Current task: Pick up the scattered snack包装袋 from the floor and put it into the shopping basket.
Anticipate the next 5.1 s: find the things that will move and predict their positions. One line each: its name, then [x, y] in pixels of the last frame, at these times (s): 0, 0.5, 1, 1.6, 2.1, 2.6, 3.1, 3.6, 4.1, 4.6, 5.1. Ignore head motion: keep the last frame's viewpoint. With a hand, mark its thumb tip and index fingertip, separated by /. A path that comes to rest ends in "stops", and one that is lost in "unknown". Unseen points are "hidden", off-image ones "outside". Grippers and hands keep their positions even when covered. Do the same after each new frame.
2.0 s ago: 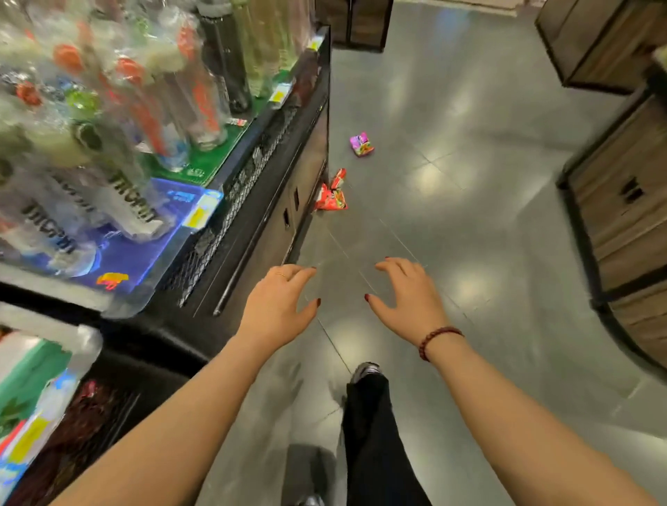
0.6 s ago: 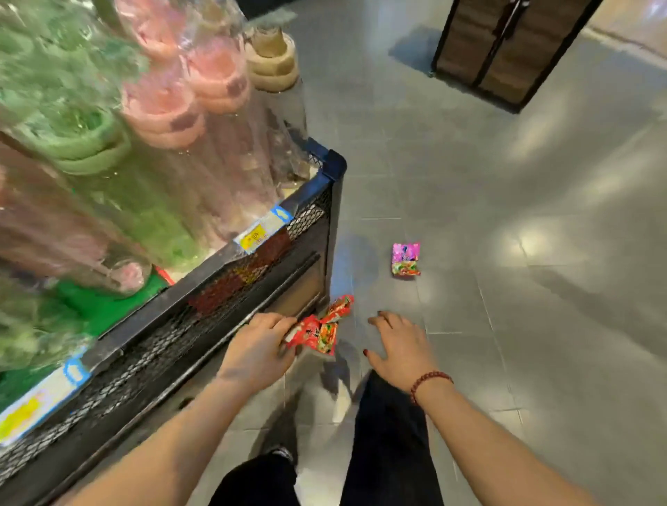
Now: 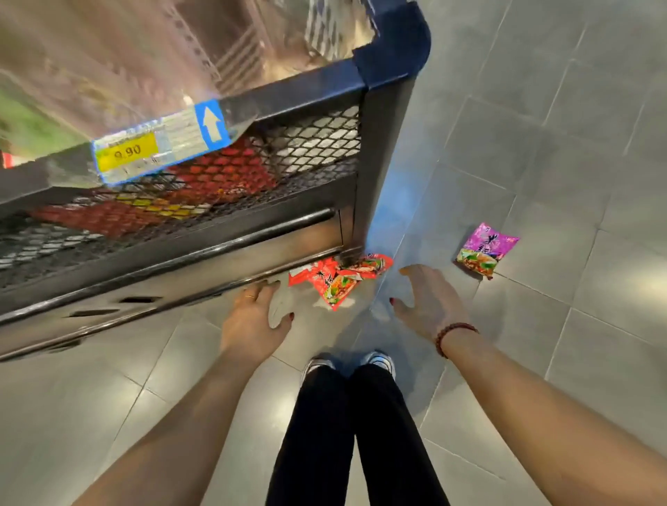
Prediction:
red rice noodle packet: [304, 274] [304, 274] [306, 270] [290, 301] [118, 409] outside outside outside outside outside outside
red rice noodle packet: [369, 266] [369, 266] [358, 269] [345, 287] [214, 350] outside outside outside outside outside outside
left hand: [291, 313]/[275, 283] [309, 303]/[295, 281] [298, 281]/[294, 271] [275, 316]/[280, 315] [98, 449]/[88, 440] outside outside outside outside outside outside
right hand: [393, 300]/[403, 271] [362, 287]/[373, 265] [357, 277]/[361, 260] [351, 290]/[357, 281] [205, 362]/[215, 342] outside outside outside outside outside outside

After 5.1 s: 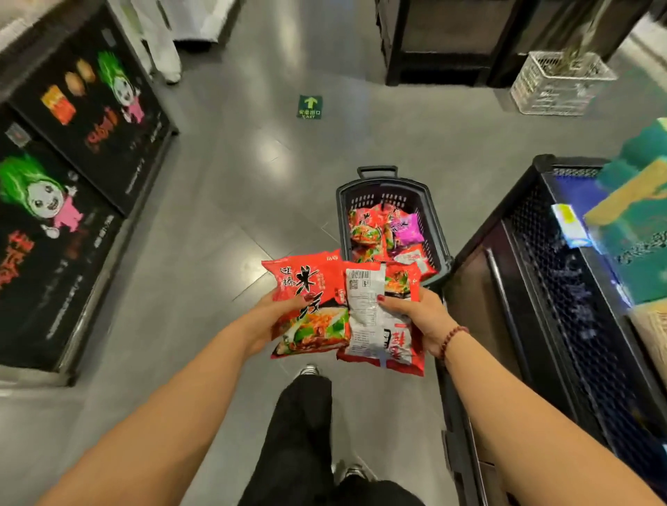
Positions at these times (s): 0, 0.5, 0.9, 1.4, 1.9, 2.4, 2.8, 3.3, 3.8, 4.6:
red rice noodle packet: [311, 304] [353, 195] [384, 166] [396, 169] [396, 204] [397, 206] [398, 197] [398, 197] hidden hidden
red rice noodle packet: [381, 316] [403, 222] [429, 192] [423, 199] [408, 224] [408, 228] [410, 221] [410, 221] [410, 221] hidden
left hand: [311, 305]/[308, 293] [350, 198]/[346, 191] [381, 162]/[374, 151] [391, 166]/[398, 156] [392, 201]/[401, 192] [393, 212]/[405, 210] [392, 204]/[405, 202] [430, 176]/[441, 184] [408, 345]/[439, 365] unknown
right hand: [378, 304]/[380, 292] [405, 213]/[409, 210] [433, 183]/[437, 182] [425, 193]/[431, 195] [413, 219]/[435, 228] [398, 222]/[412, 219] [403, 215]/[419, 212] [436, 209]/[452, 221] [382, 415]/[404, 472] unknown

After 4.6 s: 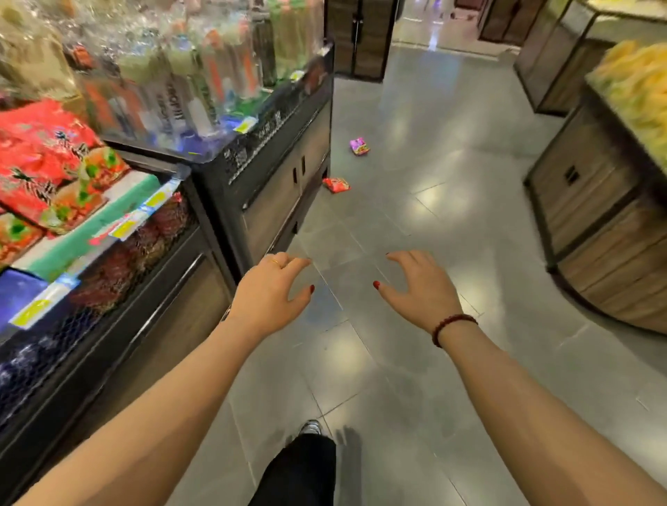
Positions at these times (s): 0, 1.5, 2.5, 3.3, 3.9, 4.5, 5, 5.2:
red rice noodle packet: [336, 185] [336, 185] [336, 185] [336, 185] [336, 185] [335, 184] [344, 182] [355, 170]
purple rice noodle packet: [359, 146] [359, 146] [359, 146] [359, 146] [358, 150] [346, 164] [347, 164] [353, 152]
left hand: [310, 288]/[307, 260] [375, 87]/[369, 89] [372, 60]/[367, 59] [353, 111]/[345, 112] [351, 158]/[344, 160] [340, 177]/[342, 189] [346, 175]/[345, 180] [358, 162]/[357, 169]
right hand: [377, 279]/[388, 254] [407, 90]/[410, 87] [395, 58]/[394, 58] [368, 110]/[365, 112] [357, 150]/[361, 152] [350, 164]/[346, 164] [352, 163]/[347, 164] [358, 150]/[352, 153]

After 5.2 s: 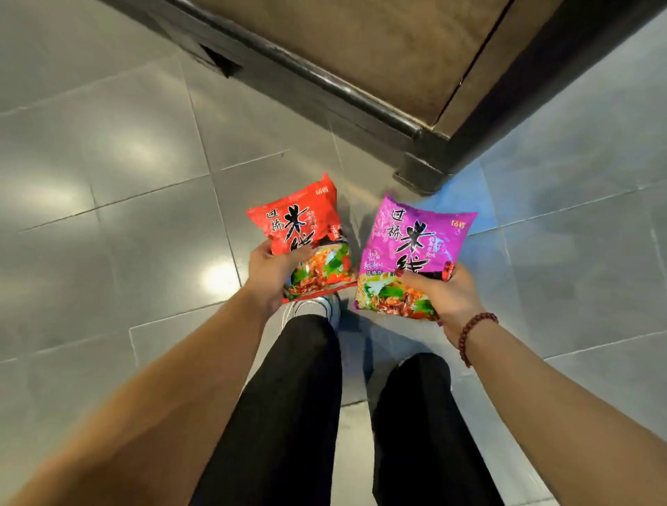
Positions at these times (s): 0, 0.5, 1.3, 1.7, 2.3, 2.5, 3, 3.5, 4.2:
red rice noodle packet: [305, 240] hidden hidden hidden hidden hidden hidden hidden outside

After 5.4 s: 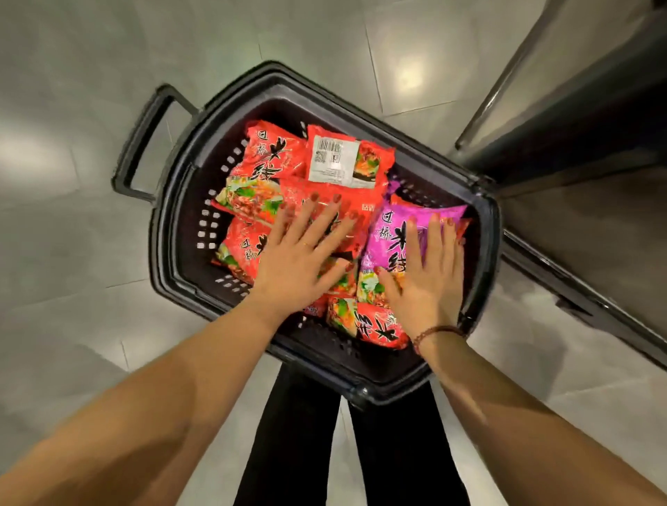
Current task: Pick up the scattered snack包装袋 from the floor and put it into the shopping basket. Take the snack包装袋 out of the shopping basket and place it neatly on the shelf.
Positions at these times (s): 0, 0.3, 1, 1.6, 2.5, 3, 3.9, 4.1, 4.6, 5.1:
red rice noodle packet: [261, 170] [261, 170] [261, 170] [261, 170] [261, 170] [261, 170] [261, 170] [261, 170] [263, 175] [261, 184]
red rice noodle packet: [318, 235] [329, 231] [319, 232] [319, 232] [319, 232] [319, 232] [319, 232] [319, 232] [324, 236] [323, 255]
purple rice noodle packet: [406, 248] [409, 246] [404, 248] [404, 248] [404, 248] [404, 248] [404, 248] [404, 248] [405, 248] [406, 276]
black plastic shopping basket: [323, 232] [323, 232] [323, 232] [323, 232] [323, 232] [323, 232] [323, 232] [323, 232] [328, 245] [310, 257]
left hand: [347, 258]/[348, 209] [357, 266]/[360, 214] outside/[150, 384] unknown
right hand: [382, 265]/[418, 219] [379, 268]/[396, 224] [368, 401]/[384, 264] outside unknown

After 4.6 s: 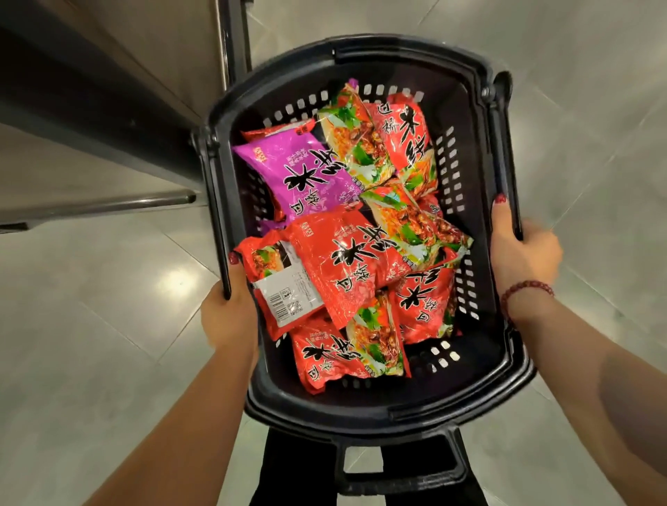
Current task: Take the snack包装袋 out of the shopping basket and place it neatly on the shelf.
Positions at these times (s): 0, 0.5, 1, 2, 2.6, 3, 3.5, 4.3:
red rice noodle packet: [349, 346] [360, 344] [565, 284] outside outside outside outside outside
red rice noodle packet: [281, 284] [291, 272] [405, 92] outside outside outside outside outside
red rice noodle packet: [360, 250] [379, 237] outside outside outside outside outside outside
purple rice noodle packet: [313, 165] [339, 139] outside hidden outside outside outside outside
black plastic shopping basket: [363, 240] [387, 248] [546, 137] outside outside outside outside outside
left hand: [230, 257]/[249, 293] [239, 241]/[261, 272] outside/[318, 106] outside outside outside outside outside
right hand: [505, 199]/[499, 243] [532, 187]/[523, 241] outside unknown

